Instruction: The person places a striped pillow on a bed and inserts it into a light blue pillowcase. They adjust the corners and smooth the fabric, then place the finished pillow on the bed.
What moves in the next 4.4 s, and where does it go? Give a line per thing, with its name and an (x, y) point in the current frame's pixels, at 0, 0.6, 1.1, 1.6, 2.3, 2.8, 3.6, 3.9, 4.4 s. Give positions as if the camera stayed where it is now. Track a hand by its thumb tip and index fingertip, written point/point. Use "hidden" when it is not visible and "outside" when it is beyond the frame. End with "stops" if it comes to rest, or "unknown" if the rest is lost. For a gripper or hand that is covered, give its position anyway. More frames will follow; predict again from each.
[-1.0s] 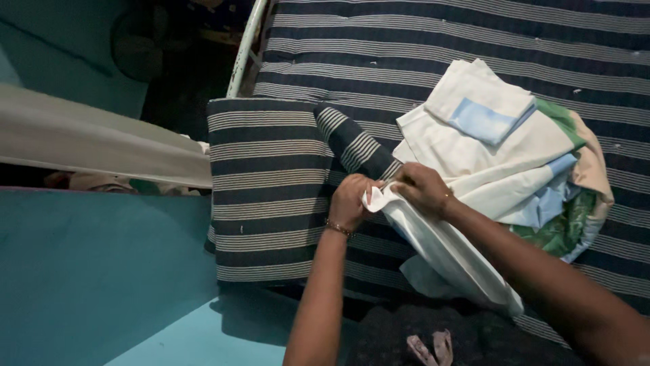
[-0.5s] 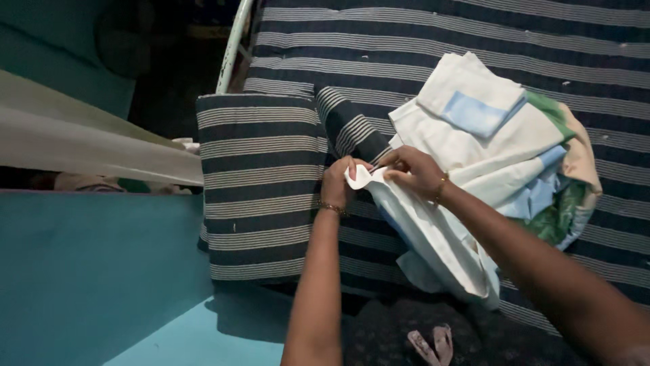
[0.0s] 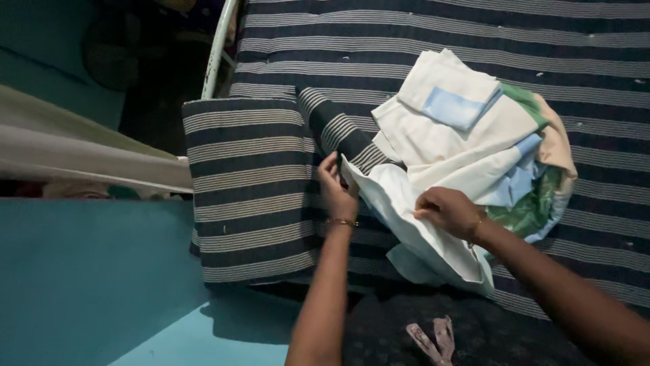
navy striped pillow: (346, 141) (339, 137) (338, 129) (338, 127) (331, 156) (321, 177) (314, 202) stops
white and light blue pillowcase: (418, 229) (401, 227) (399, 222) (392, 228) (391, 244) (390, 262) (386, 270) (388, 267) (386, 261)
left hand: (359, 171)/(333, 155) (381, 220)/(374, 220) (362, 207)/(358, 205) (345, 202)/(342, 201) (340, 217)/(332, 211) (335, 217)/(298, 192) (341, 248)/(333, 240) (339, 246)/(334, 240) (333, 244)/(327, 244)
right hand: (416, 216)/(419, 208) (390, 198)/(391, 192) (414, 228)/(415, 223) (386, 212)/(388, 208) (386, 218)/(383, 209) (361, 216)/(351, 201) (361, 228)/(351, 211) (382, 200)/(377, 193) (379, 190)/(383, 184)

